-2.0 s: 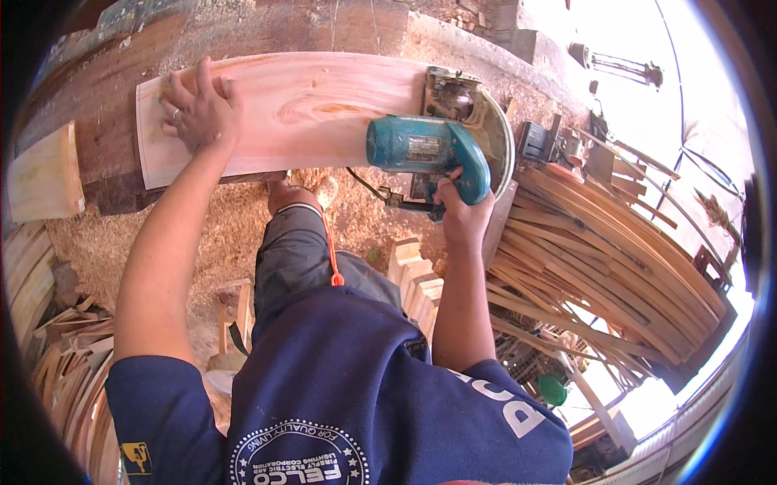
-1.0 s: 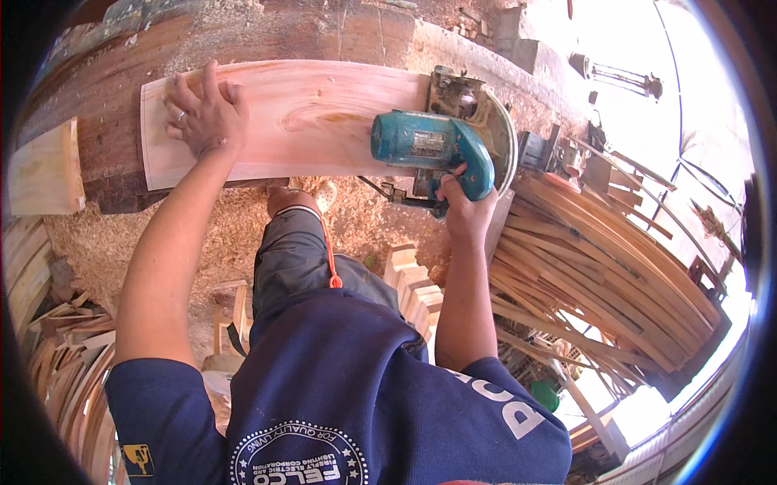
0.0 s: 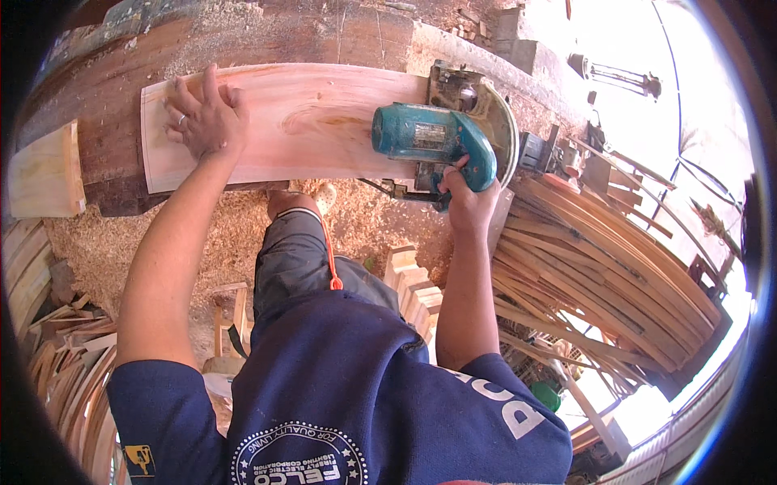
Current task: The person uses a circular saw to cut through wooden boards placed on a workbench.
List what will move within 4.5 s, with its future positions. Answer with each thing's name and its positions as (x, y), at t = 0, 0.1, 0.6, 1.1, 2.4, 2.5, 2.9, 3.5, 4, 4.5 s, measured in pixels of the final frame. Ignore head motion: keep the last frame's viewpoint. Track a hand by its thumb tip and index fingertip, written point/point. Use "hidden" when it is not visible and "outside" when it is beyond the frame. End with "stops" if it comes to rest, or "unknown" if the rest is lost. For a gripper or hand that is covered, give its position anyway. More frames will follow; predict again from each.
teal circular saw: (447, 133) (447, 133) (447, 128) (451, 110) (407, 305) (406, 308) (417, 296) (431, 252) (419, 237) (422, 224)
wide pinkish wooden board: (300, 124) (300, 123) (299, 123) (301, 122) (276, 126) (269, 139) (282, 112) (291, 99) (302, 102) (299, 107)
left hand: (229, 88)/(211, 64) (229, 89)/(211, 65) (231, 89)/(211, 63) (230, 88)/(211, 64) (252, 208)/(265, 213) (282, 208)/(298, 207) (368, 148)/(387, 159) (152, 108)/(123, 106) (167, 116)/(134, 123) (168, 117)/(135, 121)
right hand: (450, 168)/(457, 164) (450, 167)/(457, 163) (451, 161)/(459, 157) (456, 140)/(462, 134) (412, 309)/(415, 301) (411, 310)/(413, 304) (421, 298)/(423, 296) (435, 279)/(439, 265) (426, 260)/(430, 250) (426, 252)/(431, 246)

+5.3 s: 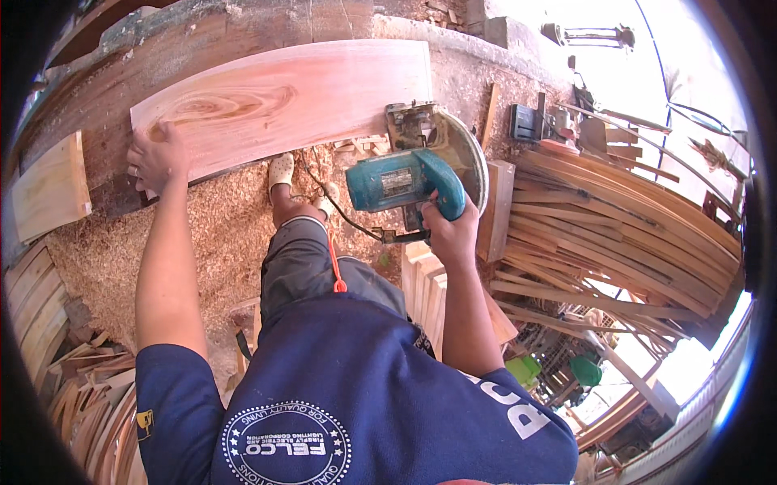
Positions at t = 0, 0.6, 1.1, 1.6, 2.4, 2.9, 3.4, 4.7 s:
teal circular saw: (418, 176) (417, 175) (416, 172) (413, 168) (413, 158) (411, 150) hidden (409, 129)
right hand: (427, 206)/(431, 200) (424, 206)/(427, 200) (421, 208)/(425, 200) (421, 203)/(426, 199) (420, 193)/(426, 189) (417, 184)/(423, 180) unknown

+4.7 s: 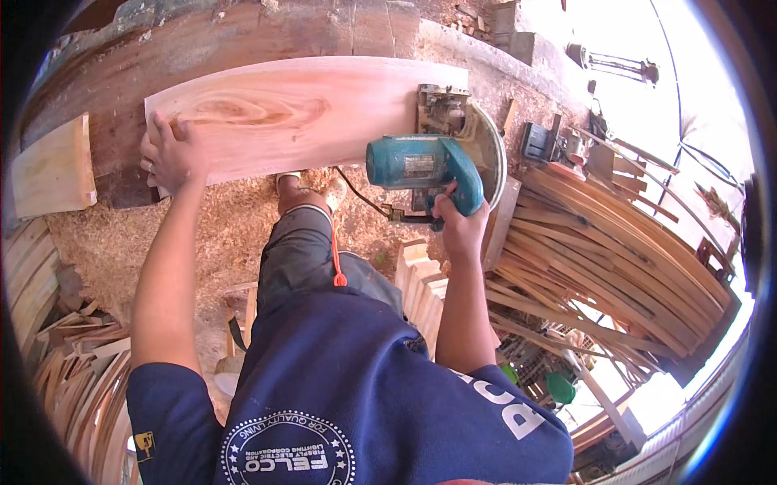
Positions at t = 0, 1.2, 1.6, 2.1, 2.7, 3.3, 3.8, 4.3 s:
teal circular saw: (437, 159) (437, 141) (439, 131) (439, 119) (441, 112) (440, 98) (445, 128) (485, 227)
left hand: (184, 121)/(156, 114) (183, 122)/(157, 114) (183, 122)/(156, 115) (185, 123)/(156, 116) (185, 123)/(157, 116) (185, 123)/(158, 115) (189, 114)/(160, 107) (266, 149)/(262, 139)
right hand: (440, 196)/(447, 193) (442, 175)/(448, 172) (445, 164)/(450, 162) (445, 154)/(452, 151) (447, 145)/(454, 140) (451, 132)/(455, 123) (450, 157)/(455, 144) (494, 238)/(497, 220)

